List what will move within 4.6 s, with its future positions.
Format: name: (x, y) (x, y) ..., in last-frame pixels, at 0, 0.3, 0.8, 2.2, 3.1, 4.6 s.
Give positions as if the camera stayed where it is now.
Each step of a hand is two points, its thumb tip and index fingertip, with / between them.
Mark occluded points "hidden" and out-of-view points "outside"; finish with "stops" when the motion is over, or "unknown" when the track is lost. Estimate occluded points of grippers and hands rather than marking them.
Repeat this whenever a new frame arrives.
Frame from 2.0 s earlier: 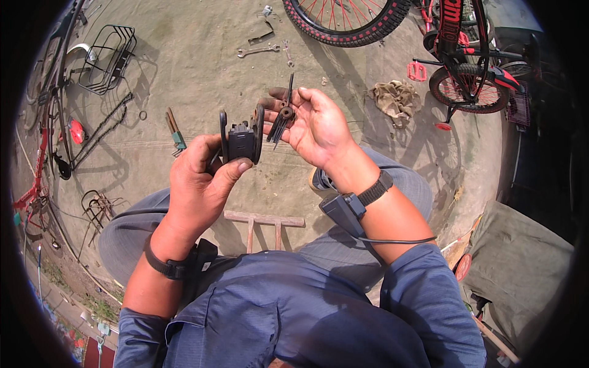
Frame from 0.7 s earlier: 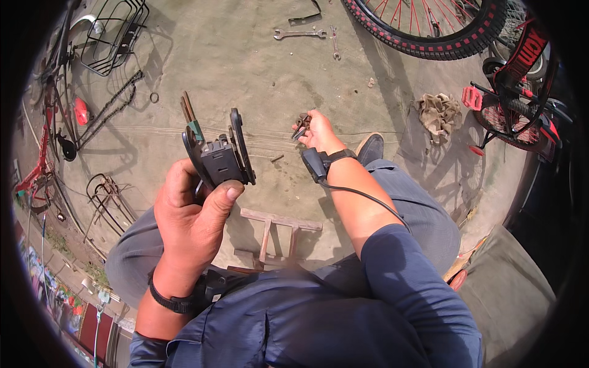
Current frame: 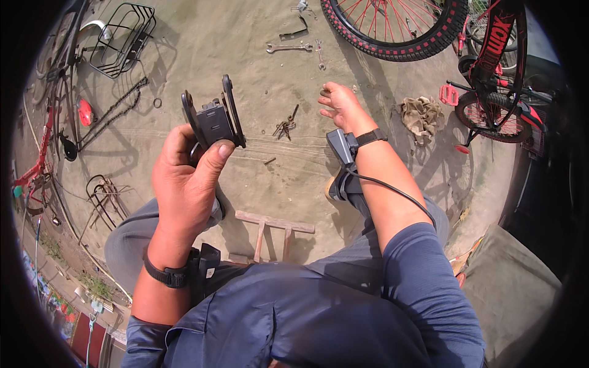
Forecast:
black folding bike multi-tool: (214, 120) (267, 145) (297, 164) (284, 166) stops
long L-shaped hex key: hidden hidden (257, 182) (238, 196) stops
left hand: (229, 148)/(217, 130) (273, 174)/(258, 155) (295, 188)/(283, 168) (269, 172)/(260, 139) (275, 176)/(262, 143) (265, 166)/(259, 144)
right hand: (324, 85)/(323, 86) (330, 125)/(308, 97) (309, 190)/(304, 150) (304, 194)/(290, 132) (304, 180)/(289, 138) (310, 165)/(283, 148)

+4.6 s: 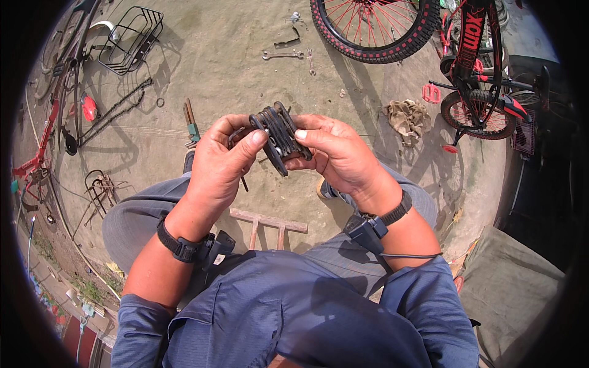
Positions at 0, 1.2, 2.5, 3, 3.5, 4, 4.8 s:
black folding bike multi-tool: (279, 135) (280, 139) (292, 132) (297, 128) (301, 126) (303, 126) (293, 123)
left hand: (262, 134)/(257, 121) (260, 133)/(260, 122) (242, 131)/(244, 115) (240, 129)/(249, 120) (241, 129)/(250, 120) (243, 130)/(254, 121) (276, 146)/(273, 134)
right hand: (300, 132)/(277, 124) (297, 120)/(278, 119) (311, 109)/(274, 120) (317, 105)/(279, 115) (320, 105)/(283, 115) (322, 103)/(286, 117) (310, 104)/(289, 108)

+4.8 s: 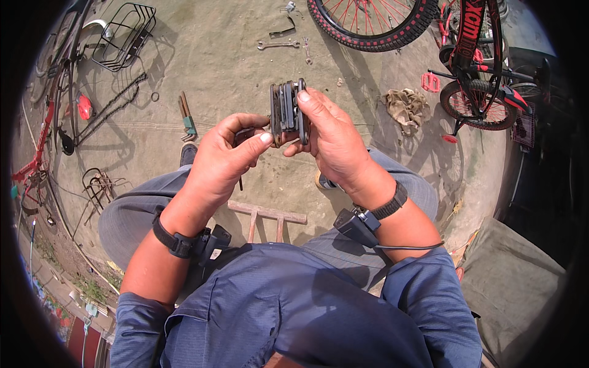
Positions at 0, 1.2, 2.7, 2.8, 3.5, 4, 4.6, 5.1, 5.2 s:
black folding bike multi-tool: (288, 111) (280, 123) (311, 114) (311, 113) (324, 95) (325, 100) (312, 119) (301, 132) (301, 133)
long L-shaped hex key: hidden hidden (238, 158) (234, 154) (229, 146) (243, 135) (249, 118) (261, 125) (262, 126)
left hand: (270, 135)/(267, 123) (257, 135)/(257, 121) (238, 124)/(247, 115) (236, 116)/(244, 104) (215, 100)/(222, 99) (224, 106)/(233, 102) (253, 127)/(253, 117) (261, 134)/(258, 123) (260, 136)/(259, 123)
right hand: (305, 92)/(284, 96) (293, 106)/(282, 99) (313, 99)/(289, 88) (311, 104)/(293, 84) (346, 76)/(307, 76) (351, 71)/(303, 75) (333, 80)/(290, 101) (314, 92)/(276, 122) (314, 94)/(277, 122)

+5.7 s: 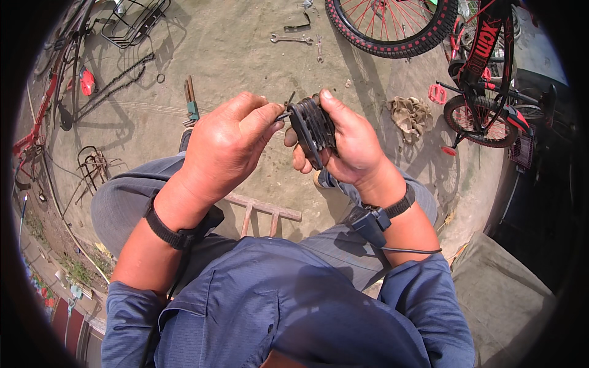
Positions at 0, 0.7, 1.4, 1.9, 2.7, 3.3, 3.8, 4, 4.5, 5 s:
black folding bike multi-tool: (312, 130) (312, 121) (310, 119) (326, 103) (314, 123) (321, 103) (310, 114) (315, 110) (317, 107) (311, 115)
long L-shaped hex key: (278, 118) (275, 119) (276, 154) (286, 136) (260, 113) (288, 134) (258, 89) (278, 126) (281, 132) (254, 95)
left hand: (273, 126)/(279, 110) (278, 126)/(276, 116) (274, 114)/(277, 120) (279, 141)/(287, 121) (250, 90)/(258, 96) (283, 146)/(301, 144) (253, 105)/(262, 91) (275, 134)/(277, 124) (280, 133)/(279, 135) (261, 105)/(260, 101)
right hand: (328, 91)/(291, 114) (301, 116)/(300, 109) (286, 135)/(298, 102) (310, 101)/(318, 86) (304, 125)/(297, 109) (312, 100)/(310, 87) (298, 118)/(294, 101) (305, 112)/(301, 98) (307, 106)/(304, 97) (300, 118)/(296, 108)

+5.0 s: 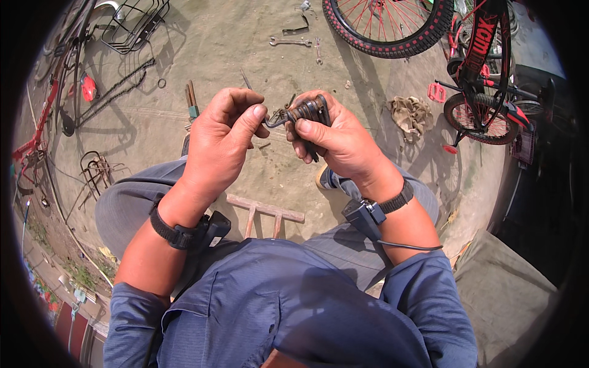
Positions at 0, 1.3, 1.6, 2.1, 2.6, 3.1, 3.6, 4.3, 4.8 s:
long L-shaped hex key: (254, 98) (261, 114) (290, 148) (248, 80) (286, 145) (255, 99) (264, 115) (282, 148) (284, 143)
left hand: (262, 108)/(260, 105) (259, 101)/(255, 101) (278, 132)/(285, 130) (265, 109)/(252, 107) (277, 133)/(280, 124) (270, 116)/(271, 103) (262, 104)/(262, 103) (271, 115)/(273, 117) (277, 128)/(279, 112)
right hand: (300, 120)/(296, 110) (298, 120)/(293, 108) (309, 104)/(305, 94) (298, 115)/(294, 104) (304, 110)/(300, 97) (301, 111)/(297, 99) (299, 125)/(290, 106) (302, 120)/(294, 103) (304, 117)/(297, 102)

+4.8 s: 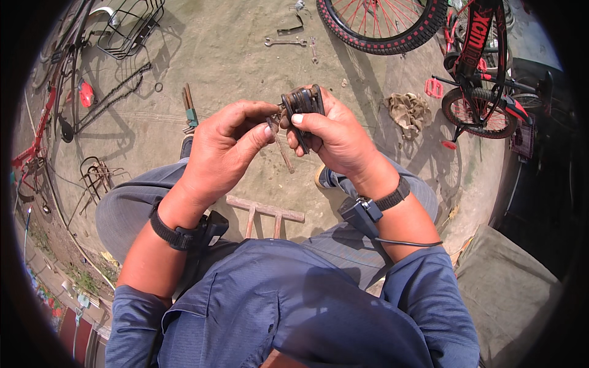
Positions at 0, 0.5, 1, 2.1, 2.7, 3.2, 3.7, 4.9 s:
black folding bike multi-tool: (303, 109) (294, 120) (301, 113) (299, 116) (302, 109) (298, 117) (303, 110) (302, 110)
long L-shaped hex key: (279, 143) (256, 103) (279, 140) (263, 117) (269, 148) (250, 95) (279, 135) (275, 132)
left hand: (271, 128)/(273, 112) (253, 104)/(256, 106) (265, 114)/(267, 116) (256, 104)/(263, 110) (260, 111)/(267, 105) (253, 101)/(254, 98) (264, 113)/(267, 116) (267, 115)/(269, 119)
right hand: (298, 116)/(291, 101) (286, 130)/(281, 109) (294, 122)/(288, 100) (292, 126)/(285, 104) (296, 117)/(292, 96) (292, 127)/(285, 106) (295, 118)/(291, 98) (297, 119)/(290, 99)

